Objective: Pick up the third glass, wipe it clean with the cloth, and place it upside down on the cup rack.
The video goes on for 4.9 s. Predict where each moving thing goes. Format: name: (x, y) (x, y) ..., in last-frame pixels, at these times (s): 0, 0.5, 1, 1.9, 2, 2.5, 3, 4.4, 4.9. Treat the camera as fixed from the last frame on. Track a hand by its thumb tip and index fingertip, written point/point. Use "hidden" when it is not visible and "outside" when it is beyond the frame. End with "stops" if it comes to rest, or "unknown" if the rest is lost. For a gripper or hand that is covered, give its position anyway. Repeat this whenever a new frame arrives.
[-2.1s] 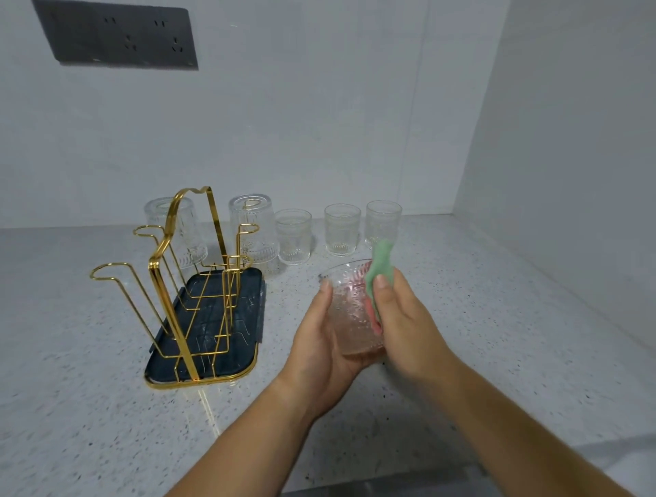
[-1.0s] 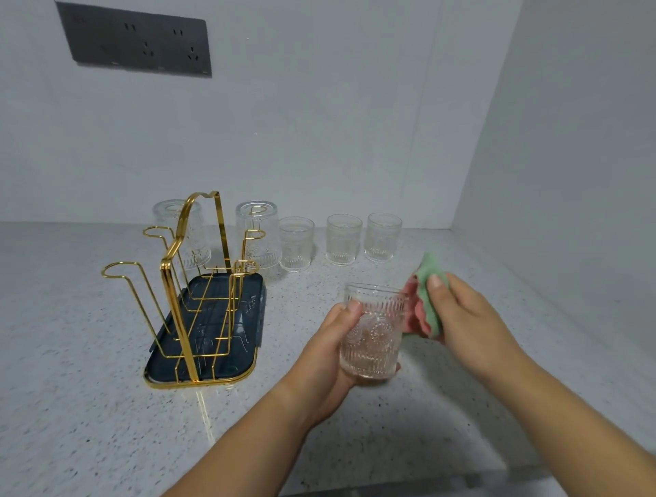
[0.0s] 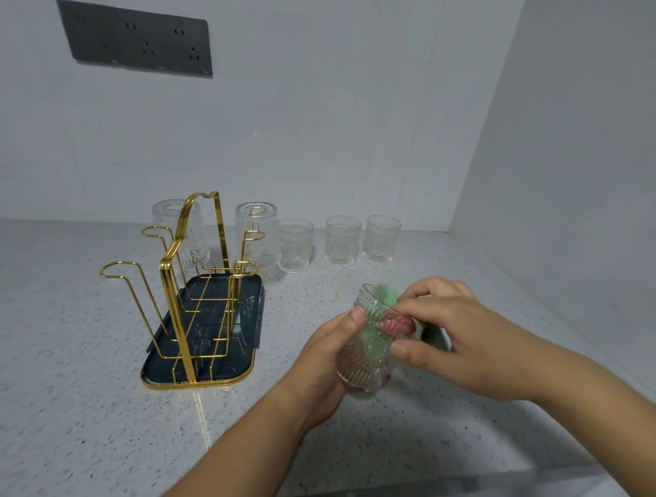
clear embossed drinking glass: (373, 339) (383, 365) (384, 363) (383, 348) (379, 349) (390, 339) (383, 341) (393, 336) (372, 329)
green and pink cloth: (393, 327) (396, 368) (384, 376) (368, 357) (368, 354) (381, 346) (372, 349) (380, 339) (368, 341)
left hand: (374, 302)/(387, 311) (382, 319)/(407, 332) (364, 298)/(391, 340) (358, 311)/(372, 333) (358, 316)/(361, 335) (351, 298)/(406, 337) (362, 303)/(370, 335) (375, 318)/(380, 325) (345, 298)/(378, 330)
right hand: (393, 355)/(381, 335) (410, 428)/(376, 396) (393, 406)/(370, 403) (371, 408)/(352, 381) (381, 393)/(350, 371) (379, 349)/(374, 381) (354, 374)/(338, 376) (382, 339)/(366, 349) (364, 374)/(349, 360)

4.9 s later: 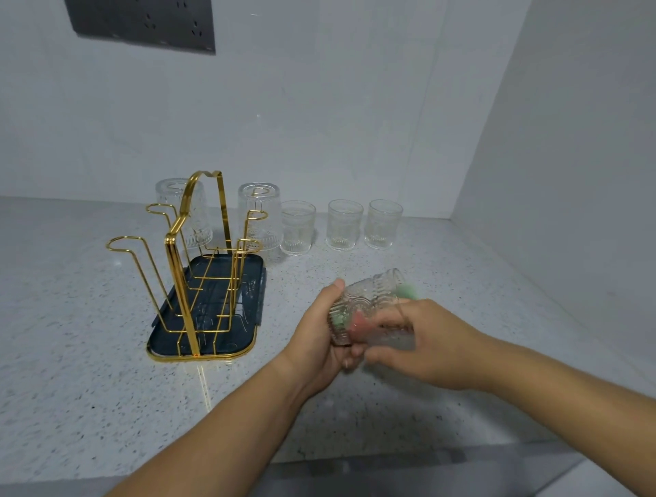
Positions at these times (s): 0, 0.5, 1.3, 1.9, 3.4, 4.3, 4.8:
clear embossed drinking glass: (371, 308) (363, 300) (365, 300) (363, 299) (378, 304) (392, 312) (392, 305)
green and pink cloth: (367, 319) (401, 299) (375, 306) (375, 313) (409, 324) (419, 326) (419, 323)
left hand: (346, 279)/(378, 310) (331, 275)/(361, 301) (339, 274)/(366, 305) (335, 276)/(375, 301) (378, 296)/(372, 299) (404, 349)/(382, 285) (404, 339)/(380, 281)
right hand: (362, 350)/(348, 337) (435, 318)/(381, 285) (376, 284)/(379, 315) (371, 301)/(376, 323) (409, 294)/(401, 317) (423, 278)/(404, 308) (422, 282)/(410, 307)

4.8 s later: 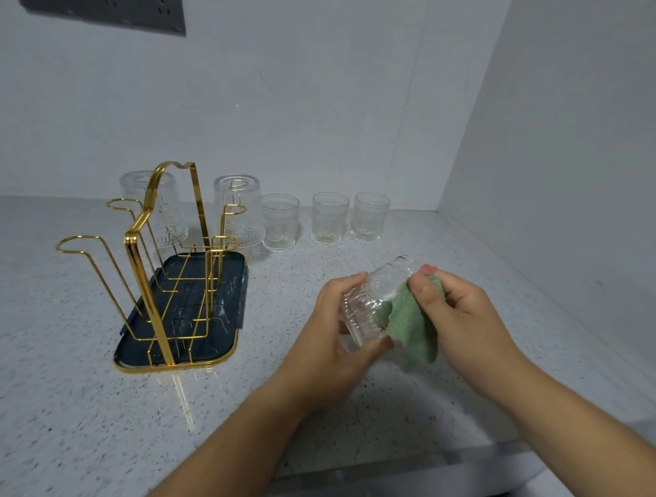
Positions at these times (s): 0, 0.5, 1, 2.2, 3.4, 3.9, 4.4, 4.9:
clear embossed drinking glass: (381, 302) (373, 307) (375, 304) (310, 288) (307, 307) (306, 316) (334, 324) (341, 294)
green and pink cloth: (411, 321) (405, 324) (409, 322) (359, 314) (363, 316) (372, 330) (419, 329) (445, 337)
left hand: (395, 338)/(369, 277) (372, 302)/(364, 302) (382, 306)/(369, 302) (337, 272)/(322, 267) (359, 314)/(307, 281) (356, 324)/(301, 283) (373, 342)/(345, 298) (373, 320)/(346, 267)
right hand: (414, 277)/(401, 305) (399, 285)/(401, 317) (405, 282)/(400, 311) (392, 347)/(362, 299) (418, 308)/(348, 293) (397, 329)/(369, 317) (426, 347)/(428, 323) (376, 301)/(314, 311)

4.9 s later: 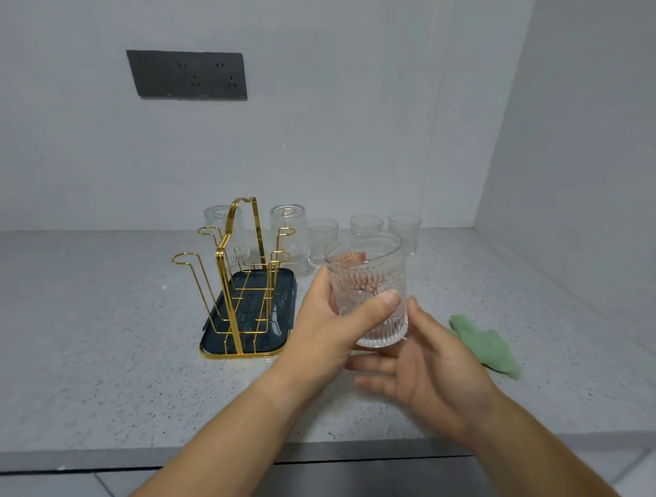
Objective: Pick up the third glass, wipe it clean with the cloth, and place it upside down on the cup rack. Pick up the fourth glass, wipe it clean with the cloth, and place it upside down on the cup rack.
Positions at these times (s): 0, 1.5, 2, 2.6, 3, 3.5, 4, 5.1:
clear embossed drinking glass: (370, 290) (205, 217) (215, 241) (216, 256) stops
clear embossed drinking glass: (405, 234) (405, 234) (405, 234) (405, 234) (405, 234) (405, 234) (405, 234) (421, 229)
left hand: (393, 307)/(374, 270) (197, 229)/(197, 202) (209, 260)/(208, 229) (211, 273)/(210, 240) (208, 278)/(204, 240) (244, 159)/(249, 145) (410, 230)/(391, 238) (409, 219)/(417, 223)
right hand: (399, 298)/(351, 307) (172, 186)/(190, 162) (188, 226)/(198, 203) (192, 242)/(201, 214) (203, 197)/(217, 184) (380, 216)/(379, 223) (435, 247)/(437, 248) (415, 231)/(424, 221)

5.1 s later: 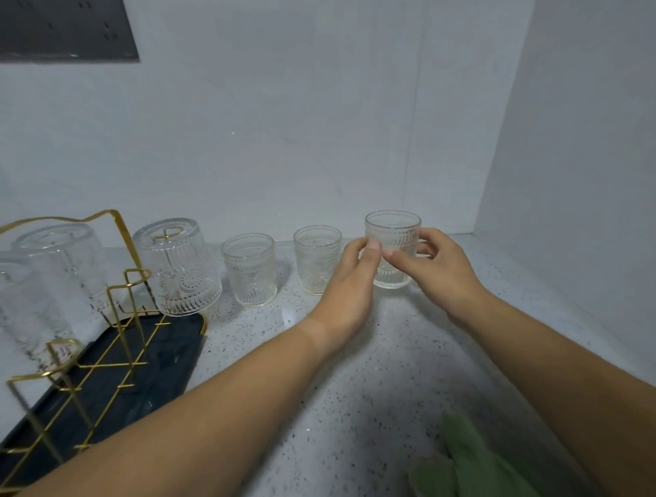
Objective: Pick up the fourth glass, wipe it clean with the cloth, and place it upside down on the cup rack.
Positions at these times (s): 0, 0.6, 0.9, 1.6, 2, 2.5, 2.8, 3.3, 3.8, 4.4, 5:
green and pink cloth: (468, 466) (468, 466) (468, 467) (358, 318) (348, 369) (325, 400) (331, 332) (360, 318) (348, 377) (356, 377) (346, 361)
clear embossed drinking glass: (392, 249) (336, 406) (314, 378) (310, 388) (312, 382) (299, 381) (301, 388) (323, 381) (311, 380) (319, 386) (311, 383)
left hand: (370, 237)/(386, 240) (315, 372)/(351, 358) (278, 354)/(331, 352) (286, 362)/(324, 341) (284, 353)/(321, 348) (274, 348)/(302, 346) (268, 349)/(337, 353) (272, 347)/(339, 346) (285, 347)/(340, 347) (272, 344)/(347, 357) (267, 340)/(343, 354)
right hand: (384, 252)/(398, 234) (369, 411)/(349, 385) outside/(437, 458) (321, 382)/(330, 308) (285, 440)/(336, 336) (276, 466)/(332, 367) (290, 350)/(343, 274) (313, 331)/(370, 267) (299, 417)/(362, 315) (305, 417)/(365, 316) (303, 391)/(367, 302)

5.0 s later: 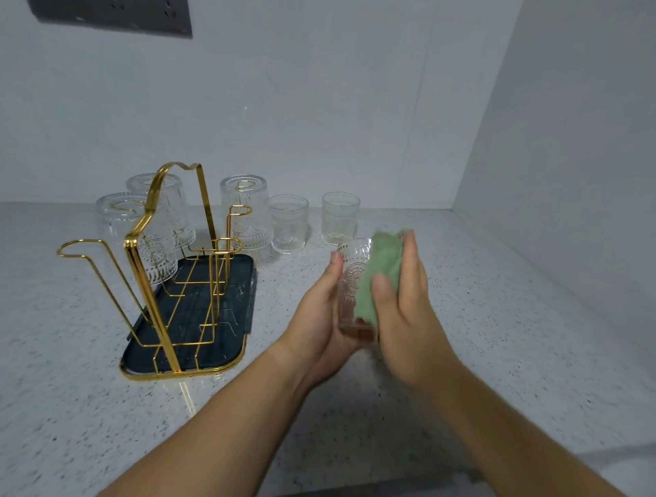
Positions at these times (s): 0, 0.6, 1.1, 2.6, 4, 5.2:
green and pink cloth: (378, 279) (392, 262) (379, 287) (397, 283) (390, 326) (405, 312)
clear embossed drinking glass: (361, 287) (366, 292) (364, 285) (379, 300) (393, 321) (392, 306)
left hand: (335, 256)/(385, 266) (353, 259)/(388, 269) (345, 256)/(387, 266) (367, 263)/(399, 276) (366, 275)/(384, 311) (366, 272)/(368, 303)
right hand: (378, 270)/(409, 226) (391, 247)/(410, 216) (376, 282)/(410, 233) (396, 253)/(398, 305) (379, 375)/(374, 357) (381, 300)/(367, 330)

